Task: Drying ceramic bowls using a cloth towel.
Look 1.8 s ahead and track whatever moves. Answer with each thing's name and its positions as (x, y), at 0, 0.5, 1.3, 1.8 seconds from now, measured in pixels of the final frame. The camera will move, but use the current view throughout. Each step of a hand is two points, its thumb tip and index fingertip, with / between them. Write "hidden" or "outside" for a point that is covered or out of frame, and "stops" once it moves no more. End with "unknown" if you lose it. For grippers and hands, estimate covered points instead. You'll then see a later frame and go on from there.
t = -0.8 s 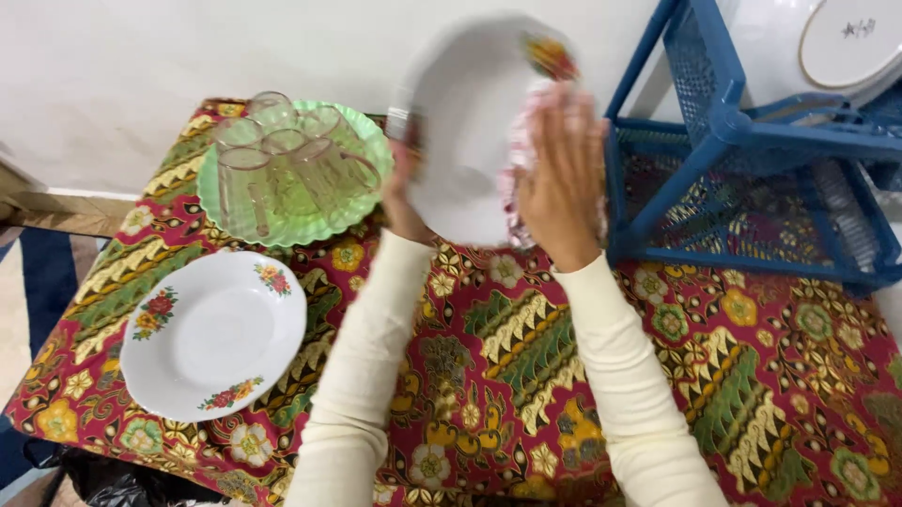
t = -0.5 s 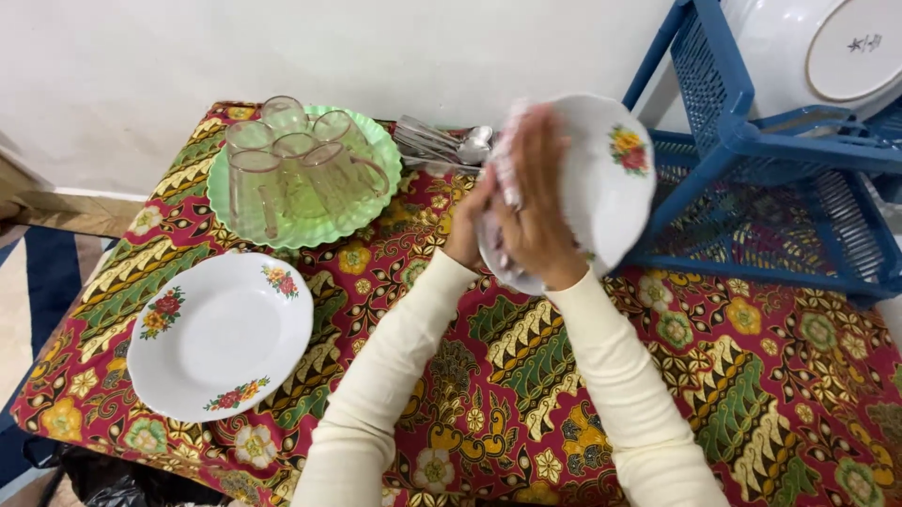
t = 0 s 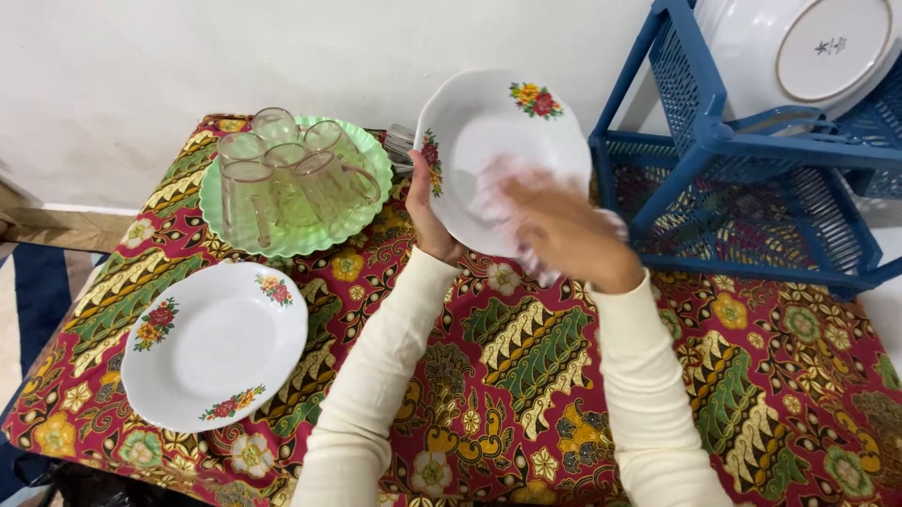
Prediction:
white floral ceramic bowl: (500, 162) (492, 145) (503, 176) (528, 161)
pink and white checked cloth towel: (528, 218) (498, 222) (534, 246) (654, 155)
left hand: (399, 149)/(455, 139) (390, 154)/(439, 139) (363, 129)/(447, 123) (469, 157)/(458, 174)
right hand: (516, 223)/(494, 177) (480, 238)/(463, 203) (499, 260)/(501, 241) (616, 135)/(626, 146)

